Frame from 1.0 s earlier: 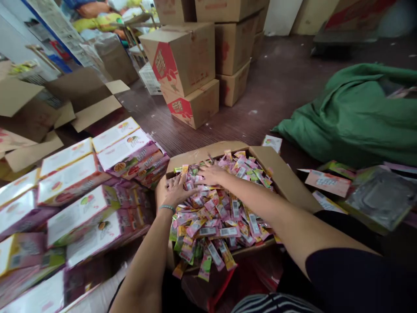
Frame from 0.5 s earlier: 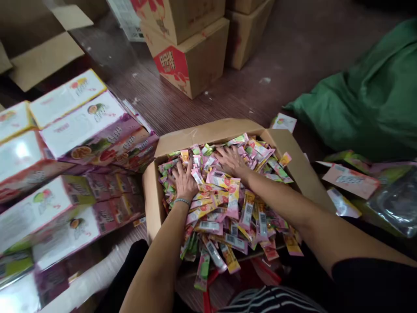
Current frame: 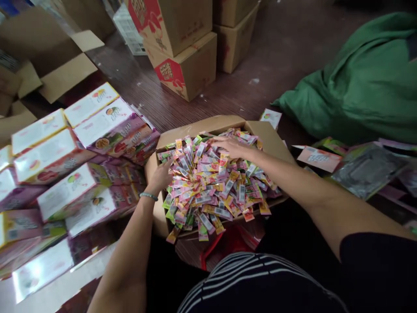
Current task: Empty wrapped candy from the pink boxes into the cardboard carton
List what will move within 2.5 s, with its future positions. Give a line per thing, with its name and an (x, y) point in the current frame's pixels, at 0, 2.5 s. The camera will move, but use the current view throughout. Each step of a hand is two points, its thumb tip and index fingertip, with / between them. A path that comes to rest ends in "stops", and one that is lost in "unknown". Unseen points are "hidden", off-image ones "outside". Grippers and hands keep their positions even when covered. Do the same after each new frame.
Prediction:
left hand: (172, 174)/(174, 158) (142, 229)/(145, 230)
right hand: (222, 148)/(212, 146) (218, 192)/(213, 178)

